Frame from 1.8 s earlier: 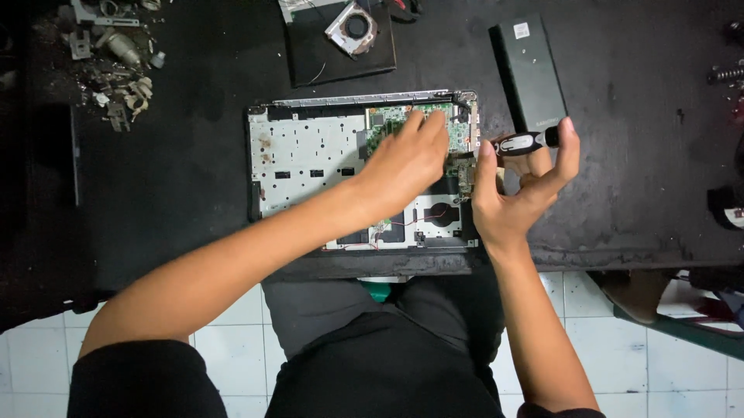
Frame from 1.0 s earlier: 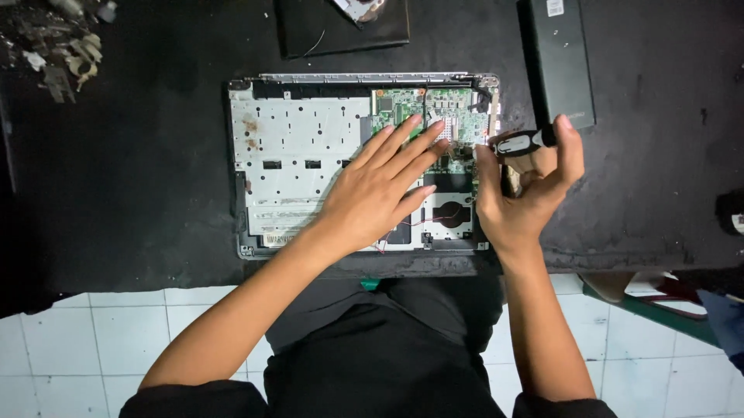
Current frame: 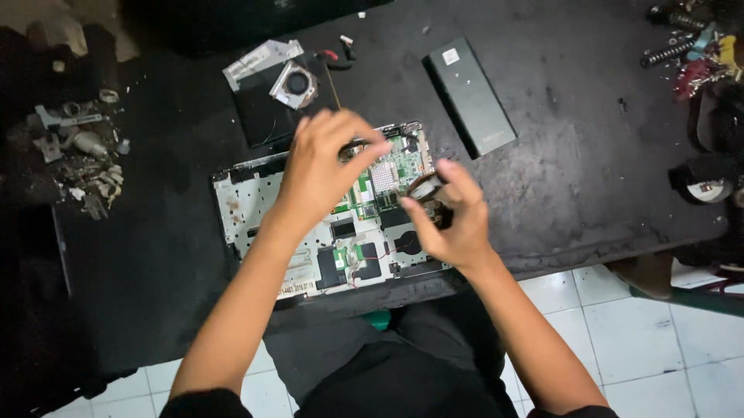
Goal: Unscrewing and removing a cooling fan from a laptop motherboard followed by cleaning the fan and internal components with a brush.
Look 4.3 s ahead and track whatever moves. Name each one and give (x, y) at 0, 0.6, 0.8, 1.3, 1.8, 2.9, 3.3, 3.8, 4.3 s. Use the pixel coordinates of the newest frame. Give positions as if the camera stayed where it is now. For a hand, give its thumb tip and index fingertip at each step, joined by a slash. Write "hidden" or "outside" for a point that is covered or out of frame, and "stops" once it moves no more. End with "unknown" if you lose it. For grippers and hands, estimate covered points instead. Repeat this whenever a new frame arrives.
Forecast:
black and white screwdriver: (423, 189) (428, 202) (430, 202) (437, 150) (391, 129) (372, 141) stops
left hand: (390, 153)/(381, 147) (473, 102)/(459, 93) (477, 92)/(461, 81) (384, 245)/(377, 195) (380, 243)/(367, 207) (380, 235)/(371, 190) stops
right hand: (406, 196)/(441, 167) (410, 207)/(447, 189) (411, 205)/(447, 187) (420, 159)/(466, 117) (386, 142)/(406, 102) (369, 153)/(380, 114) (360, 154)/(377, 108) stops

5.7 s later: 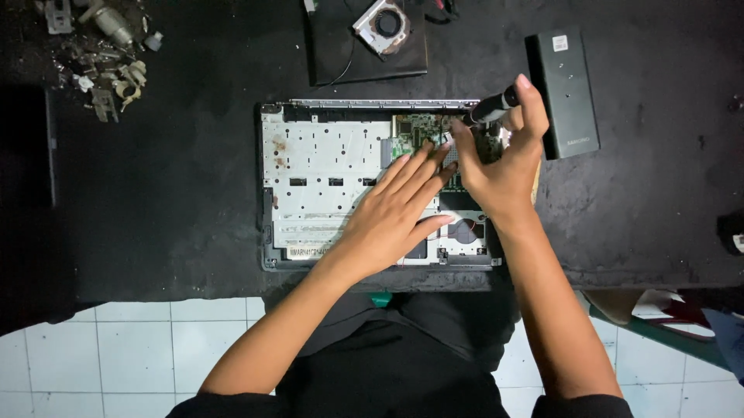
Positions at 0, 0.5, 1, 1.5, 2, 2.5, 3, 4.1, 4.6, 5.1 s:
black and white screwdriver: (488, 110) (518, 107) (527, 126) (511, 124) (480, 145) (475, 135) (547, 107) (487, 280) (593, 201) (596, 213)
small silver heatsink: (451, 151) (451, 151) (451, 151) hidden hidden hidden (476, 164) (406, 288) (370, 211) (429, 224)
wooden-handled paintbrush: (535, 188) (535, 188) (535, 188) (535, 188) (535, 188) (535, 188) (535, 188) (535, 188) (535, 188) (568, 216)
left hand: (452, 220)/(447, 173) (453, 220)/(452, 163) (447, 156)/(449, 125) (489, 34)/(483, 34) (572, 71)/(574, 70) (609, 37)/(600, 40) (384, 231)/(388, 203) (416, 301)/(426, 287) (375, 229)/(382, 198) (434, 249)/(439, 207)
right hand: (461, 119)/(517, 82) (482, 112)/(563, 86) (484, 132)/(581, 100) (482, 136)/(520, 77) (463, 151)/(473, 145) (464, 150)/(469, 98) (519, 112)/(584, 55) (465, 291)/(470, 263) (563, 201)/(587, 214) (569, 220)/(553, 228)

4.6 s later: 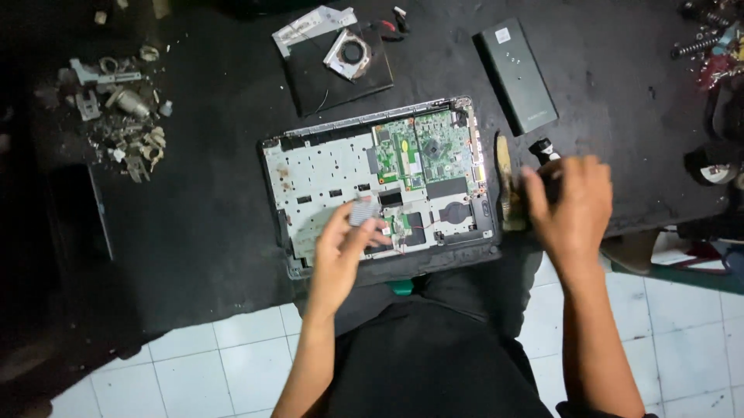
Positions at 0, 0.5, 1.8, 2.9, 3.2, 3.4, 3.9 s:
small silver heatsink: (365, 211) (416, 211) (432, 228) (416, 223) (419, 239) (396, 227) (395, 237)
wooden-handled paintbrush: (507, 183) (533, 182) (471, 250) (449, 245) (491, 199) (523, 198) (455, 246)
left hand: (371, 225)/(372, 199) (421, 231)/(420, 196) (434, 251)/(428, 215) (423, 248)/(414, 216) (429, 256)/(428, 229) (403, 243)/(408, 227) (355, 203)/(433, 188)
right hand: (528, 170)/(550, 177) (532, 186)/(523, 194) (438, 244)/(447, 235) (422, 241)/(428, 238) (464, 194)/(462, 191) (498, 190)/(501, 184) (423, 242)/(434, 230)

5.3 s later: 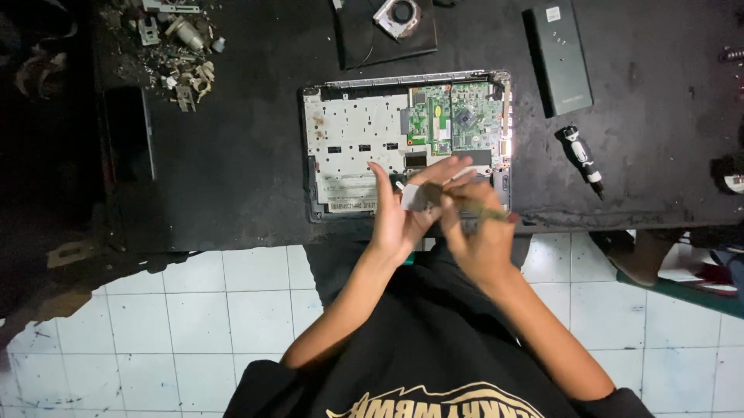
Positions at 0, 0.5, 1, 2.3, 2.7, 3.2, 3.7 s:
wooden-handled paintbrush: (467, 204) (434, 205) (452, 205) (501, 212) (513, 191) (502, 188) (473, 204)
left hand: (367, 163)/(459, 157) (385, 177)/(428, 188) (353, 168)/(448, 162) (393, 171)/(409, 181) (432, 203)/(417, 174) (429, 196)/(416, 186) (422, 197)/(399, 179)
right hand: (445, 197)/(449, 191) (411, 195)/(414, 184) (426, 204)/(428, 201) (469, 201)/(474, 198) (479, 178)/(488, 176) (475, 176)/(478, 173) (446, 194)/(450, 189)

